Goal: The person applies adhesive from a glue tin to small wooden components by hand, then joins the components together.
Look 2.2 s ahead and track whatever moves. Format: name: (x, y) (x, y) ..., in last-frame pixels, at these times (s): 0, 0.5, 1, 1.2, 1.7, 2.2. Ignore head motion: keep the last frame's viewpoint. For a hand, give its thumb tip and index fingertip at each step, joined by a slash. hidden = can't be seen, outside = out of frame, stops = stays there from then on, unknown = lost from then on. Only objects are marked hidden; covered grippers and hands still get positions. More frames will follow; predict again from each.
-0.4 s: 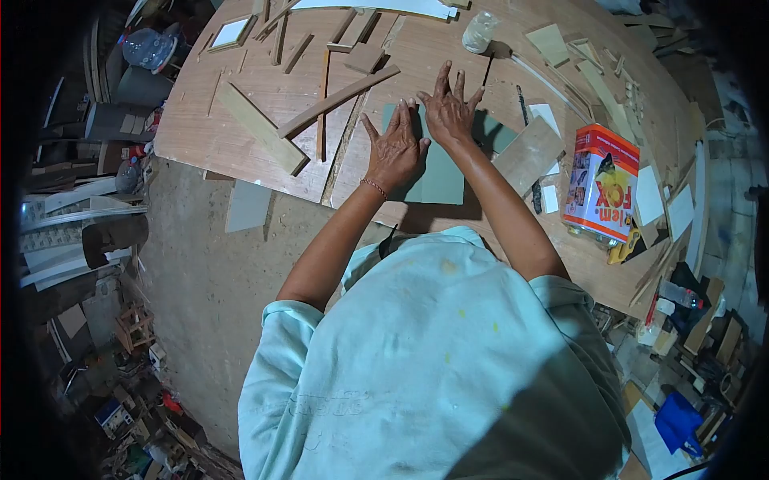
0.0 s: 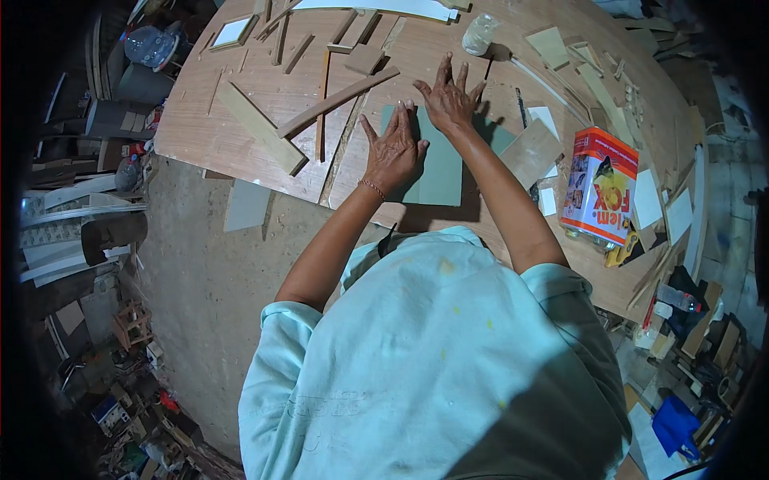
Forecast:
right hand: (416, 81)/(449, 55) (394, 76)/(419, 46) (381, 77)/(402, 46) (357, 80)/(376, 47) (407, 86)/(429, 53) (423, 131)/(450, 99)

